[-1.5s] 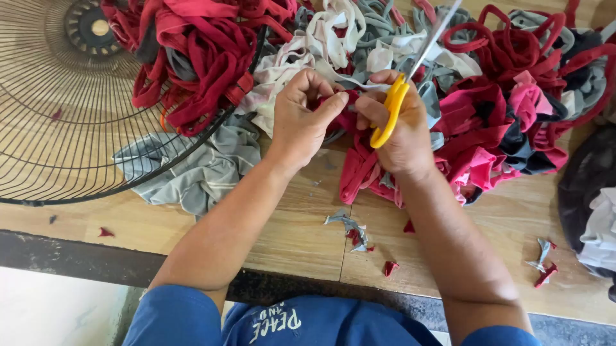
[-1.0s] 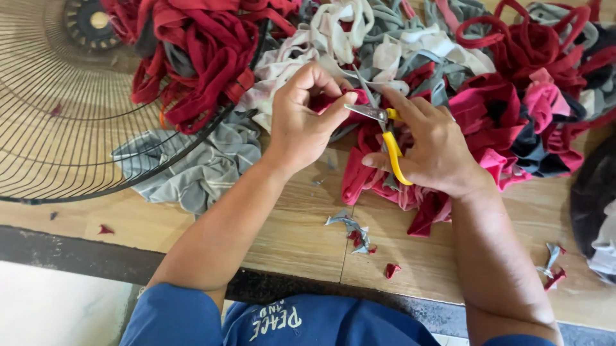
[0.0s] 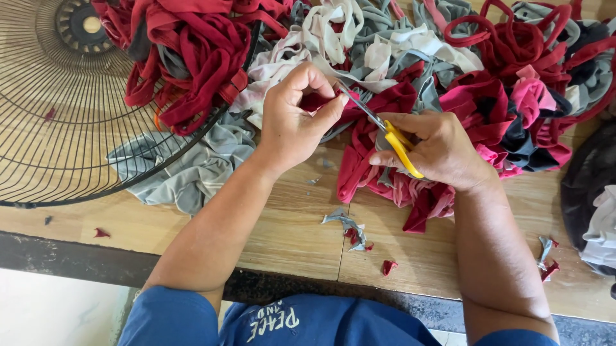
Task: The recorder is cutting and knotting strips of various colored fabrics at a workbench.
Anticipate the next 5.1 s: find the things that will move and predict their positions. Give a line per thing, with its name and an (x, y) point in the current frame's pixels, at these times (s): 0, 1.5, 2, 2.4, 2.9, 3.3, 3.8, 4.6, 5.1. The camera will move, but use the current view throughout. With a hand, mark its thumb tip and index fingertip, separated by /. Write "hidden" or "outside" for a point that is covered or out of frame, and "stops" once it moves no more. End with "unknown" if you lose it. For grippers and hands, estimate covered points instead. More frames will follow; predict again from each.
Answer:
yellow-handled scissors: (387, 131) (392, 132) (419, 104) (426, 99) (421, 102) (426, 102) (367, 120) stops
dark red fabric strip: (345, 100) (349, 114) (354, 110) (370, 123) (369, 127) (366, 127) (336, 108) (343, 107) (337, 106)
left hand: (342, 103)/(324, 103) (349, 113)/(341, 107) (355, 111)/(346, 106) (372, 128)/(361, 125) (366, 138)/(357, 130) (366, 136)/(355, 128) (343, 100)/(325, 99) (343, 96)/(329, 98) (336, 92)/(322, 91)
right hand: (373, 161)/(375, 123) (380, 158)/(386, 120) (381, 131)/(393, 90) (376, 135)/(389, 96) (378, 143)/(385, 101) (379, 134)/(391, 91) (353, 146)/(368, 105) (340, 146)/(365, 101) (347, 136)/(372, 97)

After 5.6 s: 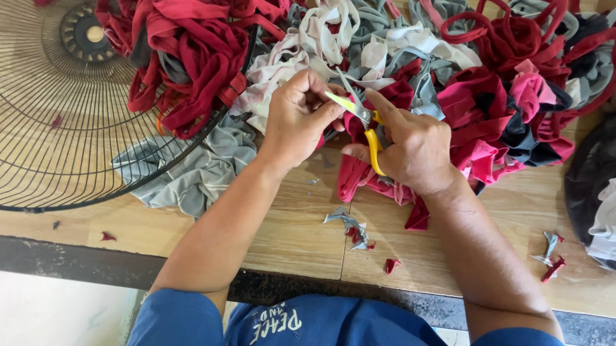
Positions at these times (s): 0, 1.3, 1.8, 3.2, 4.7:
yellow-handled scissors: (367, 119) (366, 119) (367, 118) (353, 66) (336, 61)
dark red fabric strip: (343, 108) (343, 111) (343, 119) (345, 112) (321, 116)
left hand: (343, 108)/(327, 102) (342, 102)/(330, 101) (343, 103)/(331, 105) (340, 104)/(325, 103) (329, 83)/(321, 90)
right hand: (345, 144)/(372, 88) (347, 140)/(372, 91) (345, 133)/(382, 84) (386, 64)/(386, 34) (455, 116)/(456, 103)

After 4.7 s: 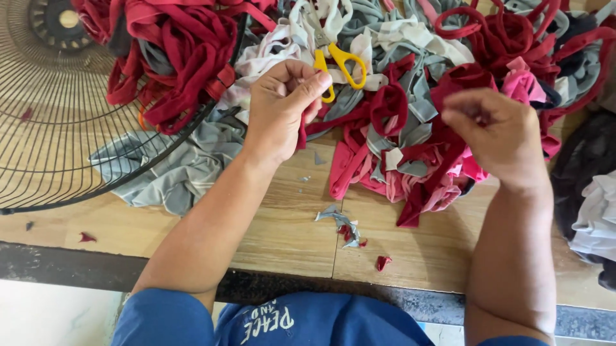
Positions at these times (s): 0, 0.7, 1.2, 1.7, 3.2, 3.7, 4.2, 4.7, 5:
yellow-handled scissors: (329, 56) (329, 56) (329, 56) (329, 55) (412, 98) (407, 123) (451, 119) (494, 137) (398, 135)
dark red fabric strip: (314, 113) (386, 129) (320, 104) (317, 102) (293, 89) (303, 96) (301, 94) (308, 101) (327, 114)
left hand: (322, 79)/(313, 86) (376, 136)/(363, 134) (319, 74)/(305, 85) (321, 81)/(305, 89) (286, 64)/(275, 71) (301, 70)/(290, 75) (300, 68)/(289, 74) (309, 76)/(297, 86) (332, 88)/(317, 96)
right hand: (447, 115)/(448, 101) (395, 121)/(399, 114) (365, 90)/(365, 93) (341, 99)/(339, 44) (401, 118)/(403, 85) (429, 149)/(413, 120) (471, 143)/(466, 104) (502, 178)/(502, 127) (412, 170)/(396, 126)

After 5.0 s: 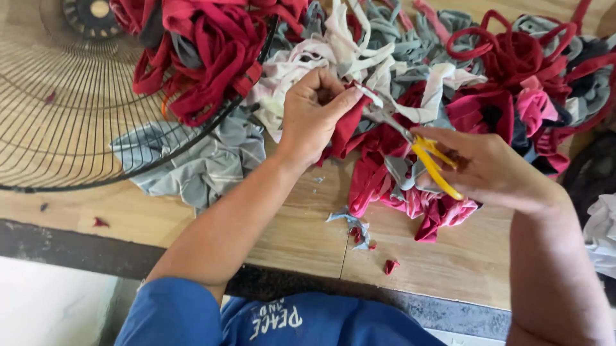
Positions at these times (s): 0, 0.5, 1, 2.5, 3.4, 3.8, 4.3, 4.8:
yellow-handled scissors: (416, 142) (402, 132) (413, 134) (406, 134) (408, 131) (402, 128) (401, 129) (406, 122)
dark red fabric strip: (348, 117) (346, 118) (350, 120) (350, 120) (354, 124) stops
left hand: (356, 93)/(341, 100) (352, 92)/(341, 94) (360, 105)/(345, 103) (360, 109)/(347, 106) (361, 115)/(349, 112) (365, 116)/(356, 108) stops
right hand: (426, 178)/(412, 134) (425, 177)/(399, 126) (426, 164)/(409, 129) (418, 163)/(404, 130) (420, 159)/(407, 127) (409, 158)/(398, 123) (407, 157)/(398, 118) (421, 152)/(388, 123)

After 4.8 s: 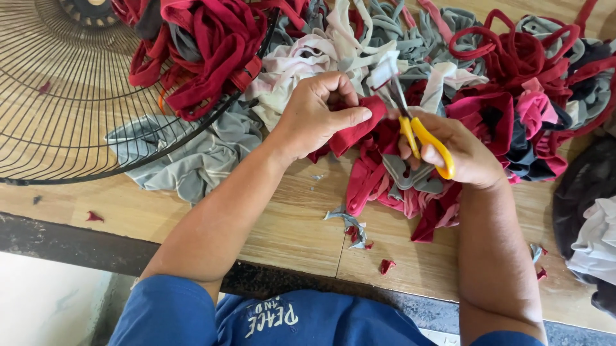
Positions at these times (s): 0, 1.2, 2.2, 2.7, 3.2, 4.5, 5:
yellow-handled scissors: (408, 121) (428, 127) (398, 140) (409, 99) (427, 93) (426, 87) (440, 82)
dark red fabric strip: (358, 125) (352, 119) (350, 136) (349, 139) (358, 135) (368, 121) (364, 123)
left hand: (368, 115)/(357, 107) (355, 116)/(342, 111) (362, 128)/(353, 120) (382, 130)/(363, 118) (369, 127)/(359, 116) (377, 117)/(360, 123) (365, 118)/(353, 119)
right hand: (423, 151)/(390, 121) (459, 150)/(407, 133) (406, 169)/(388, 135) (391, 116)/(387, 101) (379, 126)/(396, 98) (390, 112)/(399, 94) (400, 112)/(411, 79)

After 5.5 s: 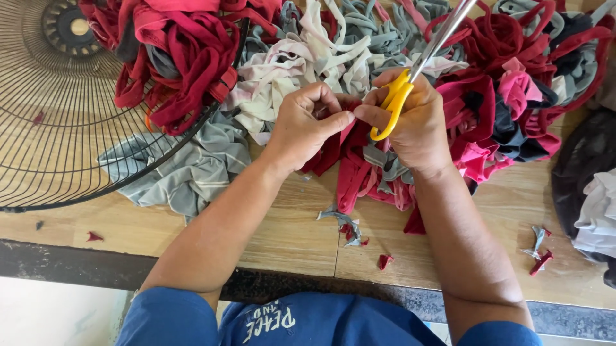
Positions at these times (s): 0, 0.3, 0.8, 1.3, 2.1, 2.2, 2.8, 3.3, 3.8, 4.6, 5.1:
yellow-handled scissors: (408, 81) (410, 81) (411, 82) (386, 103) (375, 122) (377, 124) (376, 128) (376, 126) (382, 132) (383, 134) (392, 74)
dark red fabric strip: (345, 121) (348, 115) (347, 111) (342, 104) (334, 104) (334, 104) (335, 103) (334, 105) (334, 114) (335, 121) (342, 109)
left hand: (348, 121)/(334, 118) (350, 112)/(338, 115) (343, 106)/(333, 109) (340, 106)/(328, 106) (335, 106)/(309, 105) (333, 104)/(309, 106) (333, 108)/(309, 107) (332, 109)/(309, 106) (328, 116)/(308, 112) (329, 122)/(312, 116) (343, 103)/(330, 108)
right hand: (361, 113)/(376, 81) (354, 110)/(378, 84) (357, 109)/(379, 86) (356, 144)/(359, 98) (363, 162)/(360, 112) (366, 160)/(362, 116) (368, 175)/(357, 110) (366, 165)/(360, 117) (380, 163)/(375, 127) (384, 167)/(374, 139) (403, 92)/(407, 67)

